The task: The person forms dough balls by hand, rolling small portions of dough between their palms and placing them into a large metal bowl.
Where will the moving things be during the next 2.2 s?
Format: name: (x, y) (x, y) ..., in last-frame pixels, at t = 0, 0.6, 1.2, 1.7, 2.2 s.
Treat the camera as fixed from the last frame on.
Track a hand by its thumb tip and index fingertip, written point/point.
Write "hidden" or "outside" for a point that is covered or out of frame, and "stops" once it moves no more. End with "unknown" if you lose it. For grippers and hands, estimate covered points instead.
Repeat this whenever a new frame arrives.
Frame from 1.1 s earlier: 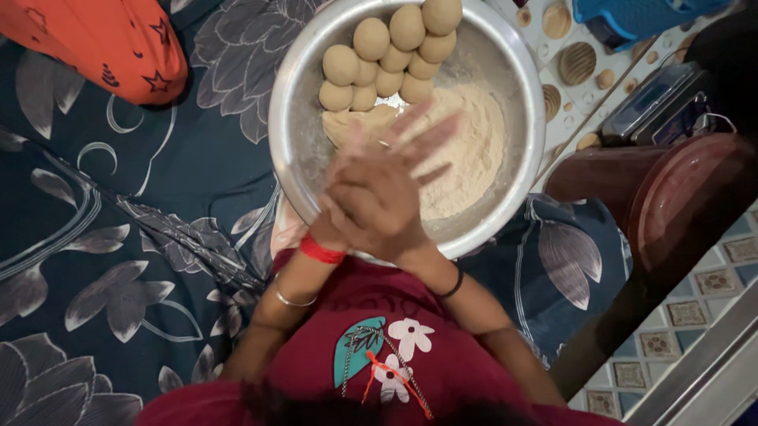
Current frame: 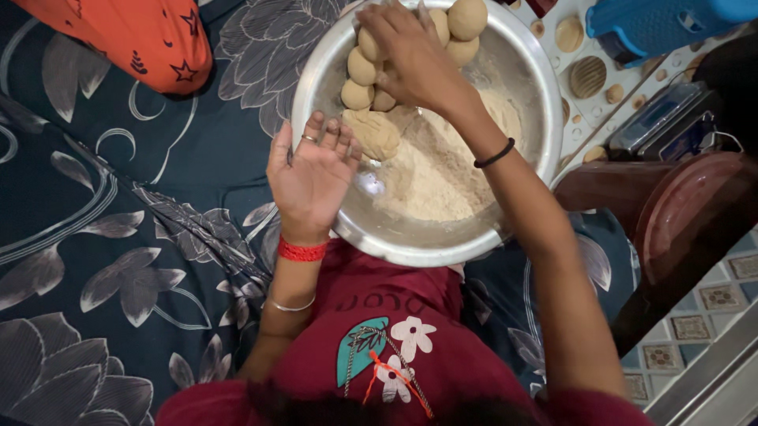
unshaped lump of dough: (373, 133) (373, 133) (378, 128) (362, 145) (367, 153)
left hand: (286, 125)/(316, 118) (264, 118)/(282, 107) (321, 112)/(293, 87) (322, 111)/(300, 89) (314, 119)/(291, 102)
right hand: (379, 75)/(362, 11) (408, 91)/(397, 58) (378, 140)/(405, 119) (362, 158)/(384, 159) (369, 172)/(386, 145)

